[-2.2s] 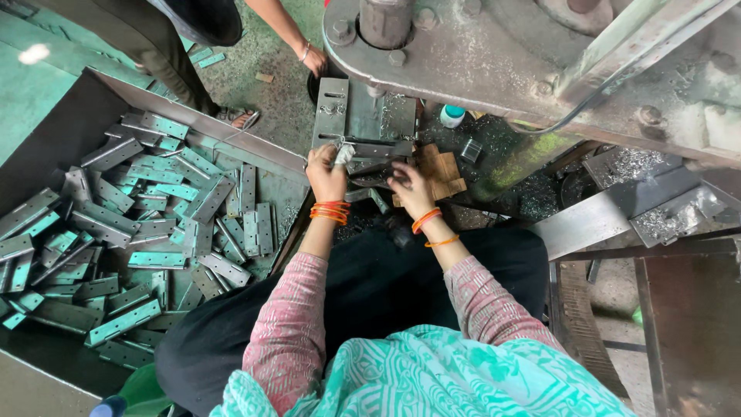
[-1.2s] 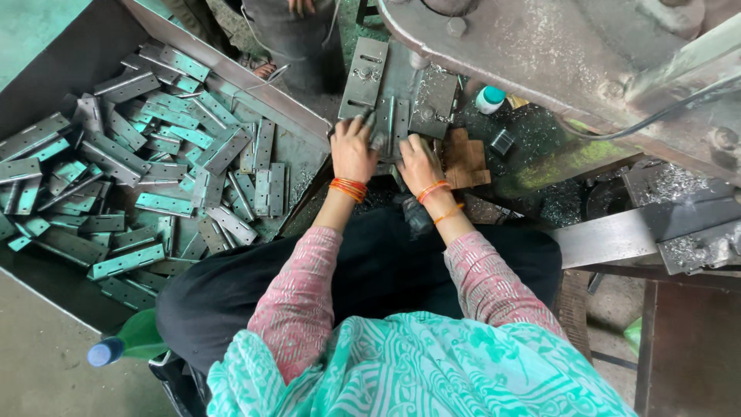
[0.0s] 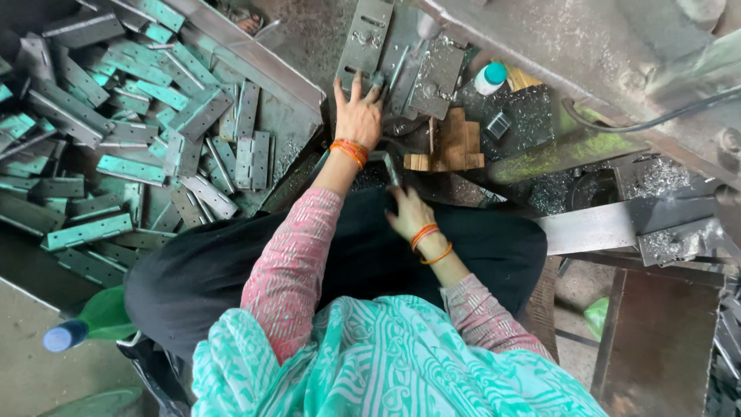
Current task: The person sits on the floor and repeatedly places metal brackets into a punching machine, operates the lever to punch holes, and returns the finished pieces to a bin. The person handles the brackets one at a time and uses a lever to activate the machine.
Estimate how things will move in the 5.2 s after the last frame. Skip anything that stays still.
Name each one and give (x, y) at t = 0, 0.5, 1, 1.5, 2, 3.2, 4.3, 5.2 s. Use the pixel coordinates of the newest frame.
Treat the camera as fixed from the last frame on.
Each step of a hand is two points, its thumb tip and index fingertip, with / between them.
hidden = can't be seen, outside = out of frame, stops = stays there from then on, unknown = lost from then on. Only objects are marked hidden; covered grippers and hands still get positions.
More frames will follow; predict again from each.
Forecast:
bent metal lever with black grip: (393, 173) (388, 173) (387, 176) (390, 163) (392, 158) (391, 176) (391, 180) (370, 165)
steel hinge bracket: (397, 76) (396, 57) (400, 59) (405, 49) (410, 42) (409, 46) (412, 34) (232, 112)
left hand: (375, 108)/(380, 89) (386, 94)/(383, 84) (382, 98)/(383, 79) (390, 85)/(389, 77) (388, 91)/(388, 78) (392, 93)/(394, 76) (395, 71)/(392, 59) (238, 168)/(225, 158)
right hand: (387, 210)/(390, 185) (384, 212)/(385, 191) (381, 212)/(383, 190) (387, 195)/(394, 175) (388, 190)/(390, 173) (385, 218)/(387, 197) (382, 215)/(383, 195) (373, 198)/(373, 178)

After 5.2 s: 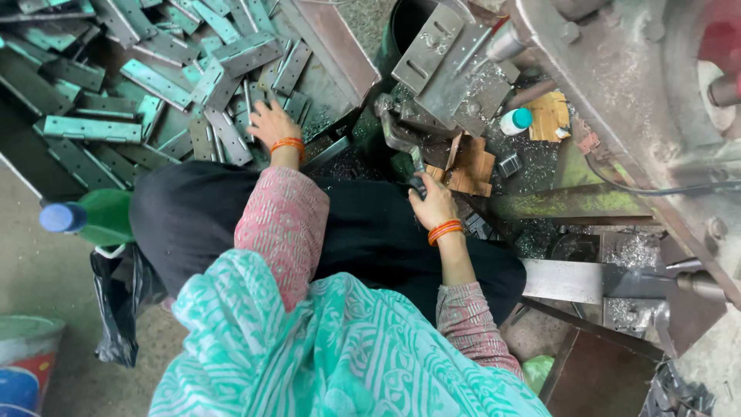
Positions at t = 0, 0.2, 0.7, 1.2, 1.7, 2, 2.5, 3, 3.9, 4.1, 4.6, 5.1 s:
bent metal lever with black grip: (417, 161) (424, 160) (438, 163) (449, 160) (447, 163) (442, 166) (444, 172) (442, 167) (432, 180) (437, 170) (428, 182) (426, 180)
steel hinge bracket: (289, 110) (289, 110) (289, 110) (297, 94) (317, 86) (414, 67) (469, 109) (481, 93) (482, 85) (483, 85) (484, 78) (485, 72)
left hand: (283, 118)/(275, 104) (288, 117)/(276, 100) (298, 113)/(287, 89) (298, 107)/(277, 83) (315, 95)/(303, 69) (407, 88)/(402, 62) (443, 151)/(460, 123) (453, 138)/(469, 108) (457, 110)/(456, 103) (457, 110)/(454, 105) (457, 110)/(454, 106) (466, 100)/(464, 95)
right hand: (411, 191)/(417, 173) (414, 192)/(421, 175) (422, 194)/(431, 177) (428, 192)/(437, 175) (426, 193)/(435, 176) (422, 197)/(431, 180) (425, 201)/(437, 182) (427, 202)/(439, 187) (413, 214)/(425, 195) (422, 207)/(432, 186) (406, 217)/(415, 198) (410, 214)/(417, 197)

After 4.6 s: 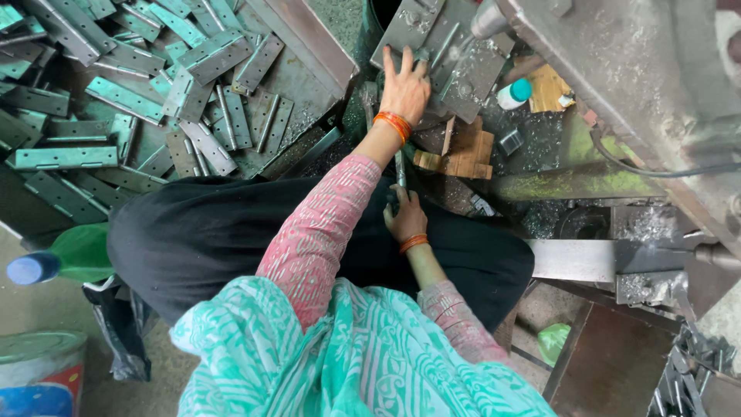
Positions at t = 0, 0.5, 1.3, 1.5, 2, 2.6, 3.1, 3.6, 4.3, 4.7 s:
bent metal lever with black grip: (401, 170) (398, 170) (394, 174) (397, 169) (404, 154) (400, 156) (397, 155) (410, 155) stops
steel hinge bracket: (440, 51) (442, 42) (449, 30) (456, 22) (442, 31) (437, 43) (414, 84) (436, 106) (420, 75) (433, 64)
left hand: (418, 90)/(415, 85) (427, 76)/(425, 71) (426, 67)/(428, 54) (430, 65)/(430, 53) (410, 83)/(411, 74) (415, 86)/(410, 80) (393, 119)/(392, 109) (407, 106)/(407, 89) (402, 113)/(401, 84) (406, 99)/(416, 82)
right hand: (385, 210)/(391, 188) (387, 207)/(392, 187) (383, 211)/(388, 189) (387, 208)/(392, 184) (395, 189)/(409, 166) (392, 192)/(405, 167) (390, 189)/(400, 168) (441, 149)/(454, 127) (416, 122)/(416, 102) (401, 191)/(412, 167)

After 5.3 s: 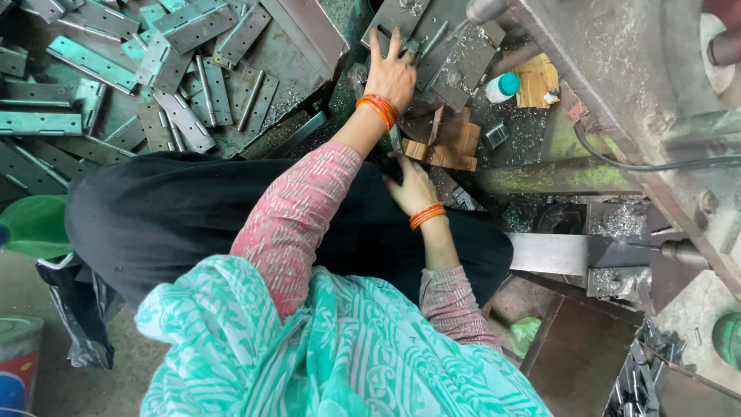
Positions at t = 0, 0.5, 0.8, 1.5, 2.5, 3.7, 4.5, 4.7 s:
bent metal lever with black grip: (395, 140) (390, 154) (387, 148) (388, 158) (384, 149) (388, 147) (407, 142) (410, 141)
steel hinge bracket: (430, 47) (434, 34) (430, 32) (437, 26) hidden (245, 48) stops
steel hinge bracket: (254, 101) (254, 101) (254, 101) (254, 101) (254, 101) (248, 102) (408, 60) (439, 49)
left hand: (406, 82)/(401, 78) (411, 68)/(411, 60) (414, 61)/(413, 56) (423, 52)/(422, 45) (254, 120)/(237, 106) (244, 104)/(234, 95) (385, 51)/(383, 41) (417, 46)/(415, 28)
right hand: (385, 179)/(392, 155) (375, 192)/(383, 168) (381, 180)/(386, 161) (373, 191)/(381, 169) (389, 179)/(393, 161) (389, 179)/(394, 160) (399, 175)/(406, 155) (401, 174)/(409, 153)

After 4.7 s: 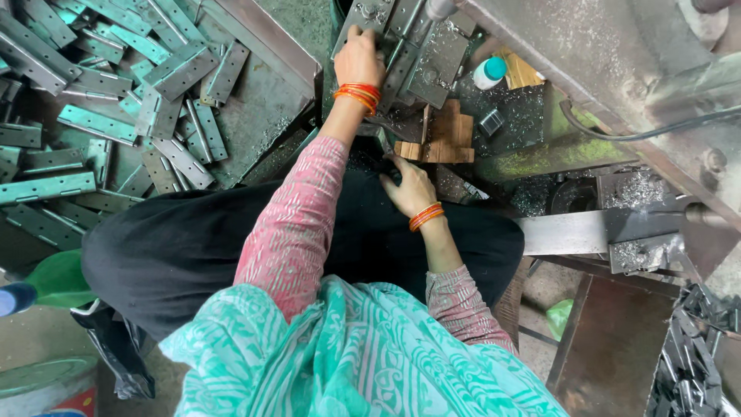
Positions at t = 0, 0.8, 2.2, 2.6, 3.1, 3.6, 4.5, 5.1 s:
bent metal lever with black grip: (384, 144) (380, 146) (372, 165) (375, 147) (374, 165) (378, 151) stops
steel hinge bracket: (397, 52) (394, 62) (401, 35) (398, 43) (408, 31) (388, 69) (415, 81) (383, 76)
left hand: (377, 54)/(371, 38) (376, 97)/(379, 86) (393, 63)/(393, 60) (387, 64)/(387, 62) (395, 45)/(395, 44) (373, 116)/(369, 110) (375, 83)/(384, 57) (366, 114)/(371, 90)
right hand: (382, 176)/(386, 155) (381, 184)/(388, 160) (368, 200)/(371, 177) (383, 175)/(389, 158) (371, 200)/(374, 179) (379, 178)/(383, 162) (445, 100)/(452, 91) (386, 155)/(388, 132)

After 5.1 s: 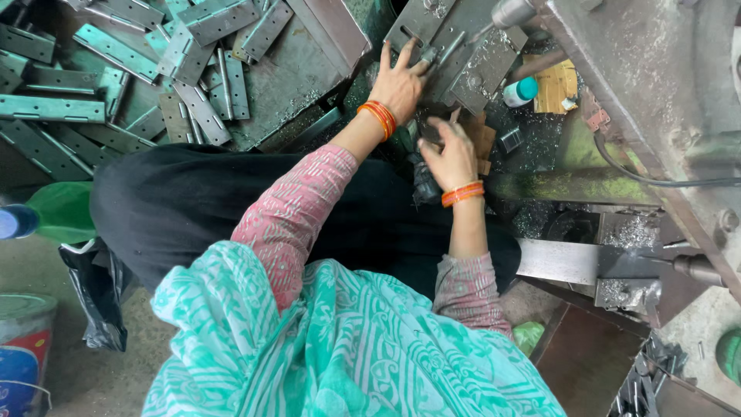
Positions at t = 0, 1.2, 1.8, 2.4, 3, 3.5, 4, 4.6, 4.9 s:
bent metal lever with black grip: (413, 141) (408, 140) (408, 140) (399, 134) (396, 131) (395, 127) (396, 128) stops
steel hinge bracket: (441, 65) (454, 47) (454, 50) (360, 47) hidden hidden hidden hidden hidden
left hand: (411, 98)/(422, 75) (437, 63)/(439, 56) (440, 53)/(440, 52) (348, 54)/(351, 38) (251, 59)/(247, 38) (260, 66)/(258, 51) (264, 69)/(264, 58) (263, 80)/(259, 69) (267, 89)/(251, 59)
right hand: (422, 144)/(430, 121) (402, 174)/(411, 159) (401, 174)/(408, 155) (400, 168)/(407, 150) (401, 158)/(406, 143) stops

